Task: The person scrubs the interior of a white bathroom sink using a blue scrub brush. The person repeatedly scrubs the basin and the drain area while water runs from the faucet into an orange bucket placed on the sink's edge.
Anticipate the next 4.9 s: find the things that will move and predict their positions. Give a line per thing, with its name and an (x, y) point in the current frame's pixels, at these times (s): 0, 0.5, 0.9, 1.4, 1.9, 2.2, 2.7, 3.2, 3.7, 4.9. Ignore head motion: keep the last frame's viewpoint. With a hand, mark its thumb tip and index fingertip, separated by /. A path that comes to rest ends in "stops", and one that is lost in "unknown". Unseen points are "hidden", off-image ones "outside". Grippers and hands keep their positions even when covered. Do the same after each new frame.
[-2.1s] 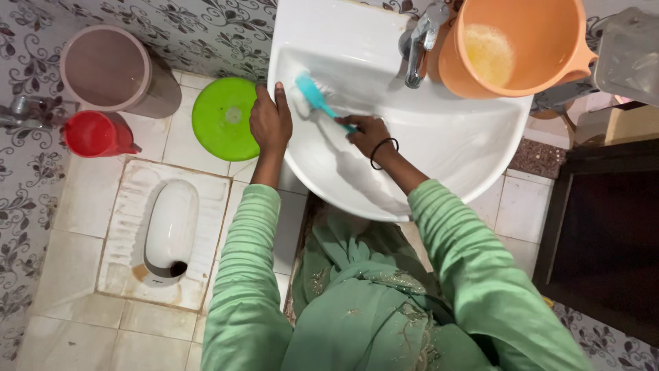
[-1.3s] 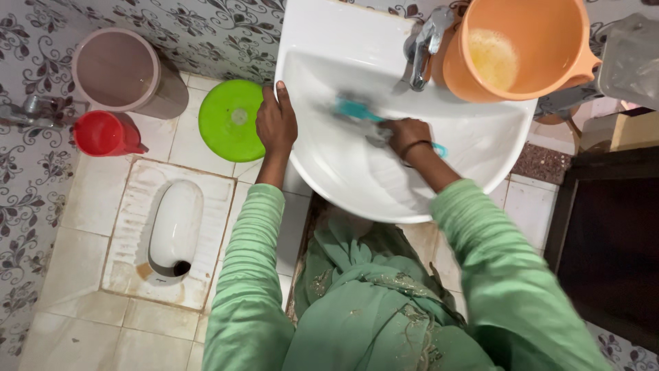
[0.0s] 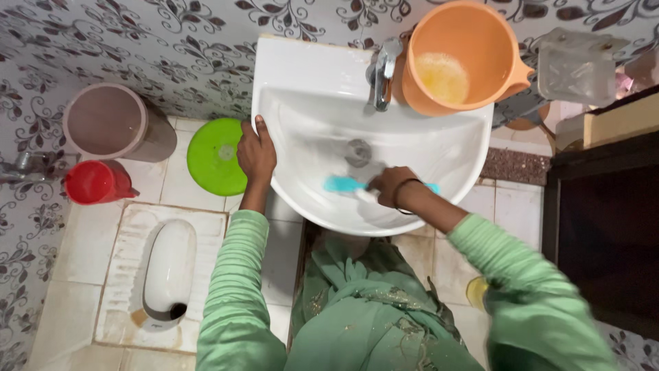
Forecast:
blue scrub brush: (373, 187) (353, 148) (391, 172) (410, 187) (387, 188) (386, 177) (414, 198) (397, 179) (385, 165) (372, 177)
left hand: (260, 118)/(253, 126) (261, 116)/(253, 126) (265, 117)/(256, 124) (266, 115)/(257, 123) (266, 116)/(257, 125) (267, 120)/(258, 128) (269, 120)/(260, 128) (270, 120)/(262, 128) (269, 120)/(260, 128) (363, 179)/(366, 172)
right hand: (385, 195)/(369, 191) (363, 166)/(351, 157) (400, 181)/(389, 175) (419, 191)/(416, 191) (397, 193)/(385, 191) (393, 181)/(391, 184) (418, 201)/(417, 202) (399, 183)/(401, 180) (388, 172)/(389, 172) (380, 190)/(374, 168)

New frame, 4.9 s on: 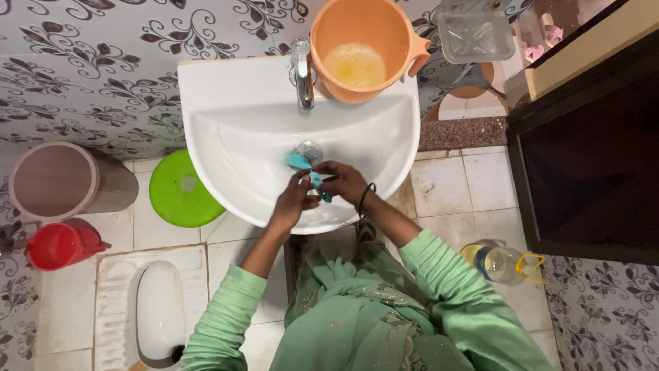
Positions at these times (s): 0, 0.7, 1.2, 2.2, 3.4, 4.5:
blue scrub brush: (313, 176) (274, 174) (326, 198) (304, 201) (257, 146) (279, 139)
left hand: (303, 180)/(308, 173) (262, 190)/(261, 176) (314, 215)/(316, 203) (300, 215)/(296, 212) (260, 164)/(256, 162) (269, 152)/(276, 139)
right hand: (322, 187)/(313, 167) (355, 185)/(350, 180) (362, 178)/(359, 173) (368, 179)/(363, 175) (376, 181)/(368, 176) (370, 174)/(363, 168)

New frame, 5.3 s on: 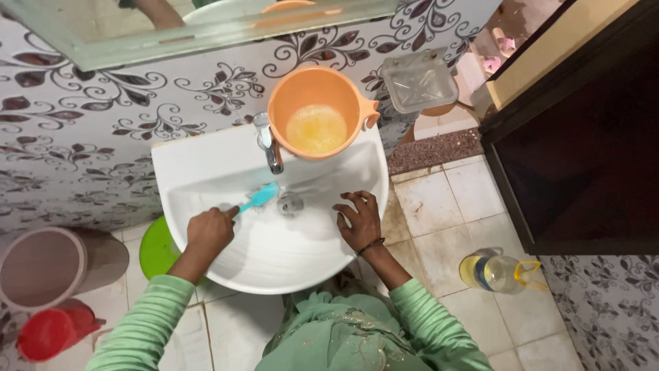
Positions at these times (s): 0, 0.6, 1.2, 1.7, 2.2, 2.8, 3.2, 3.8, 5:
blue scrub brush: (240, 208) (265, 222) (299, 193) (303, 219) (278, 257) (236, 236) (225, 245) (205, 231) (226, 216)
left hand: (231, 223)/(237, 210) (260, 232)/(267, 221) (288, 210)/(294, 196) (294, 230)/(300, 216) (270, 265)/(276, 250) (228, 253)/(232, 235) (230, 254)/(226, 250) (200, 252)/(203, 235) (218, 234)/(225, 217)

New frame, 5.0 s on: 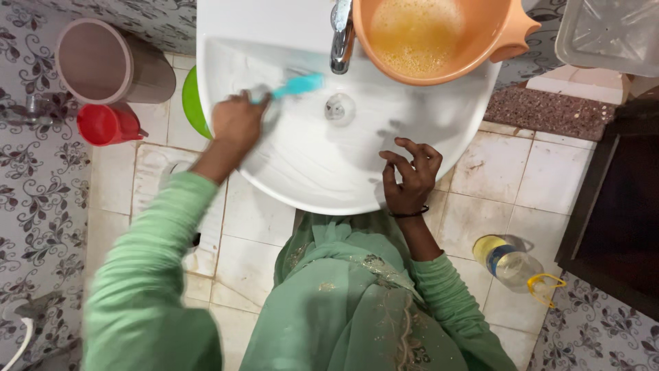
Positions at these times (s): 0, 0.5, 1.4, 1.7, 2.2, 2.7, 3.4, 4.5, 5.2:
blue scrub brush: (271, 95) (250, 87) (258, 91) (262, 121) (292, 160) (266, 128) (319, 149) (330, 162) (365, 146)
left hand: (256, 112)/(269, 94) (231, 103)/(246, 88) (253, 102)/(252, 100) (260, 123)/(255, 126) (273, 170)/(284, 159) (265, 135)/(264, 132) (311, 167)/(315, 153) (317, 177)/(329, 157) (351, 165)/(362, 143)
right hand: (392, 165)/(383, 154) (394, 166)/(386, 156) (398, 162)/(390, 153) (397, 162)/(390, 153) (399, 162)/(391, 153) (399, 159)/(392, 150) (404, 162)/(396, 151) (436, 180)/(458, 137) (432, 174)/(446, 135)

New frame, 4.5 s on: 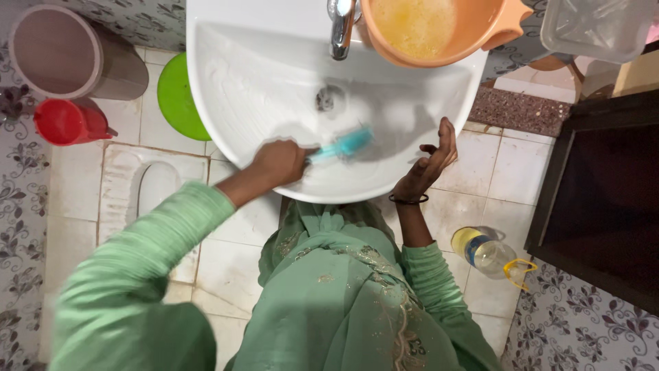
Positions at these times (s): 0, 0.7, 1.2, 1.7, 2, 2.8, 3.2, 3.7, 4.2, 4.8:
blue scrub brush: (319, 154) (353, 137) (350, 124) (364, 142) (321, 102) (310, 99) (331, 133) (360, 135) (340, 140) (415, 125)
left hand: (307, 168)/(318, 149) (340, 156)/(350, 135) (341, 139)/(346, 124) (348, 153)/(358, 135) (300, 119)/(316, 100) (292, 108)/(306, 92) (325, 148)/(320, 132) (343, 162)/(349, 129) (206, 52)/(163, 29) (203, 52)/(180, 36)
right hand: (426, 161)/(442, 123) (422, 155)/(431, 122) (425, 155)/(430, 122) (417, 159)/(426, 129) (420, 151)/(425, 125) (414, 142)/(418, 123) (358, 143)/(357, 137) (372, 149)/(369, 135) (344, 150)/(344, 147) (411, 140)/(410, 139)

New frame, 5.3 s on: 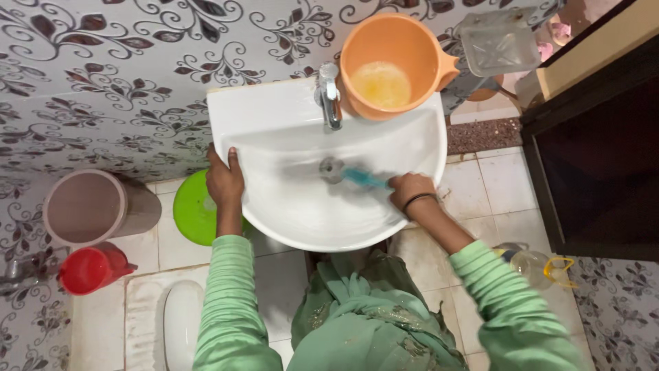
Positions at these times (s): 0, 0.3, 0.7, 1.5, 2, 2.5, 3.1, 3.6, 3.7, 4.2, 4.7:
blue scrub brush: (387, 185) (389, 175) (336, 160) (325, 164) (384, 161) (397, 162) (345, 163) (320, 172) (321, 172) (354, 165) (406, 151)
right hand: (397, 194)/(391, 186) (396, 188)/(392, 181) (352, 170)/(340, 164) (345, 174)/(333, 169) (394, 170)/(391, 168) (404, 163)/(403, 161) (357, 172)/(351, 168) (338, 180)/(329, 175) (335, 179)/(330, 174) (367, 172)/(359, 169) (416, 162)/(413, 156)

